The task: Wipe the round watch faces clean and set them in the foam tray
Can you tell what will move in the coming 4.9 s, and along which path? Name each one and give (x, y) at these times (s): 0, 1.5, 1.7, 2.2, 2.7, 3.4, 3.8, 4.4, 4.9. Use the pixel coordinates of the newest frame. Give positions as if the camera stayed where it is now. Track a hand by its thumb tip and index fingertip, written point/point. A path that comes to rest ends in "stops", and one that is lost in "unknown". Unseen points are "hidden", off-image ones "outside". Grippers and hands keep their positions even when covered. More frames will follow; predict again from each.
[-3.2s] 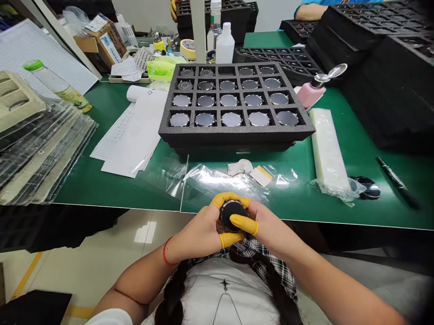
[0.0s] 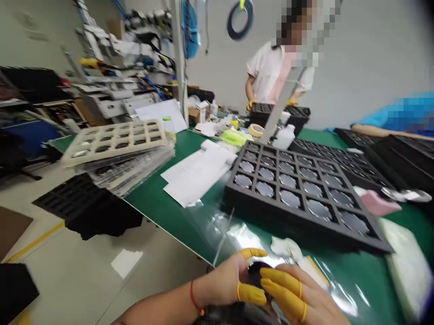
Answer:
round black watch face: (258, 274) (281, 297) (271, 283) (277, 290) (280, 293) (281, 292) (274, 268) (277, 263) (276, 269)
small white wiping cloth: (286, 248) (286, 244) (270, 283) (272, 290) (273, 313) (282, 296) (302, 304) (313, 270) (313, 270)
clear round protective film: hidden outside hidden hidden hidden hidden hidden (279, 268) (279, 293)
left hand: (270, 315)/(270, 263) outside/(269, 280) (277, 321)/(267, 275) outside/(274, 280) outside/(275, 284) (284, 324)/(274, 277) (278, 293)/(262, 251) (276, 287)/(259, 245) (275, 292)/(261, 253)
right hand: (275, 309)/(263, 294) (289, 242)/(284, 247) (285, 280)/(269, 269) (284, 297)/(267, 281) outside (297, 308)/(279, 295) (314, 309)/(299, 287) (279, 299)/(277, 263) (287, 300)/(283, 299)

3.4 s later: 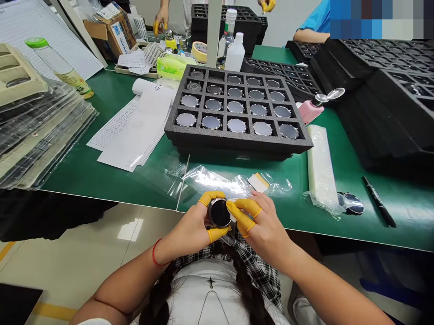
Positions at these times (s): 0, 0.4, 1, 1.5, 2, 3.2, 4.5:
round black watch face: (220, 212) (212, 196) (206, 193) (209, 198) (199, 186) (225, 210) (223, 211)
small white wiping cloth: (232, 209) (247, 208) (255, 182) stops
clear round protective film: hidden hidden (224, 192) (227, 210) (224, 218) (228, 205) (225, 207)
left hand: (231, 228)/(225, 200) (226, 210)/(213, 184) (221, 207)/(207, 180) (222, 211)/(212, 186) (218, 196)/(203, 177) (235, 223)/(231, 195) (233, 224)/(228, 197)
right hand: (240, 213)/(226, 211) (252, 208)/(242, 199) (228, 213)/(226, 188) (233, 211)/(230, 212) (243, 222)/(238, 226) (235, 199)/(237, 207) (231, 204)/(235, 209)

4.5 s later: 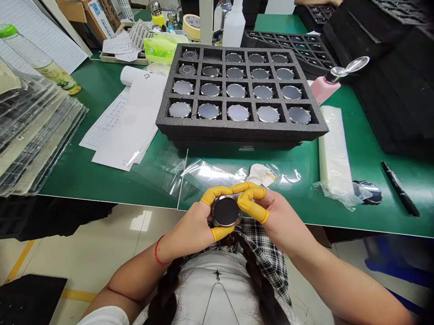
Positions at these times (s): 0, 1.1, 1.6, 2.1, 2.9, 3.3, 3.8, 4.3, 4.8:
round black watch face: (226, 210) (225, 211) (225, 212) (229, 215) (234, 219) (240, 227) (244, 227) (245, 210) (242, 201)
left hand: (238, 225)/(232, 195) (236, 225)/(230, 195) (236, 224)/(231, 195) (238, 230)/(237, 200) (244, 236)/(238, 203) (246, 243)/(243, 208) (254, 253)/(254, 211) (250, 231)/(259, 214) (248, 220)/(251, 187)
right hand: (235, 205)/(240, 209) (235, 203)/(238, 209) (234, 203)/(239, 211) (221, 220)/(222, 215) (231, 222)/(227, 217) (238, 219)/(234, 221) (245, 218)/(239, 224) (240, 203)/(233, 206) (244, 178)/(236, 190)

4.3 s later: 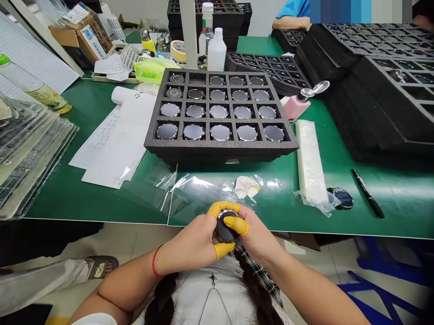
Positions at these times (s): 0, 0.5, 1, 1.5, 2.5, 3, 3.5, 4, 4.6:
round black watch face: (227, 225) (225, 217) (221, 205) (222, 202) (195, 71) (196, 75) (197, 79) stops
round black watch face: (176, 79) (176, 79) (176, 79) (176, 79) (176, 79) (170, 72) (208, 188) (234, 231) (216, 257)
left hand: (232, 245)/(241, 227) (230, 234)/(233, 202) (229, 221)/(225, 191) (228, 217)/(231, 190) (212, 202)/(217, 185) (210, 191)/(219, 180) (218, 210)/(219, 176) (246, 254)/(252, 228) (224, 288)/(225, 237)
right hand: (220, 220)/(215, 222) (224, 196)/(220, 206) (224, 212)/(213, 211) (217, 191)/(214, 199) (187, 77)/(189, 70) (167, 69)/(171, 64) (221, 197)/(207, 198) (241, 225)/(224, 228) (253, 198)/(248, 192)

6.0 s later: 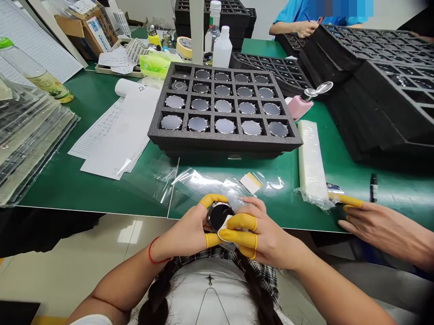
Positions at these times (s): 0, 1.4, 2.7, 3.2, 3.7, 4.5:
round black watch face: (220, 217) (205, 193) (205, 202) (201, 200) (198, 198) (213, 199)
small white wiping cloth: (224, 230) (252, 182) stops
clear round protective film: hidden (235, 203) (217, 225) hidden hidden (213, 191)
left hand: (232, 239)/(228, 206) (225, 203)/(206, 177) (222, 216)/(211, 190) (192, 211)/(185, 193) (206, 215)/(202, 183) (222, 208)/(218, 183)
right hand: (236, 234)/(218, 237) (245, 218)/(248, 192) (232, 222)/(226, 224) unknown

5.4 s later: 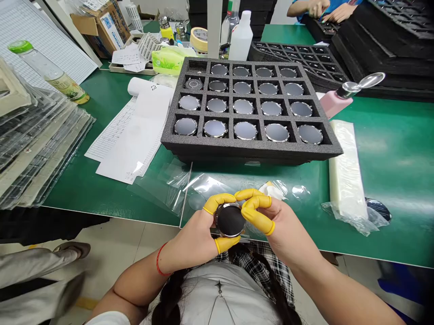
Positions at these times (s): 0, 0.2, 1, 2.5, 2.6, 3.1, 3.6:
round black watch face: (231, 220) (230, 222) (231, 226) (251, 251) (250, 250) (247, 245) (252, 245)
left hand: (240, 235)/(235, 201) (240, 237)/(235, 203) (242, 243)/(236, 208) (258, 270)/(258, 227) (256, 266)/(256, 228) (256, 266)/(254, 224) (257, 265)/(259, 232)
right hand: (239, 210)/(243, 218) (240, 213)/(244, 220) (245, 219)/(249, 221) (247, 242)/(239, 243) (246, 236)/(239, 240) (248, 239)/(238, 238) (251, 224)/(246, 233)

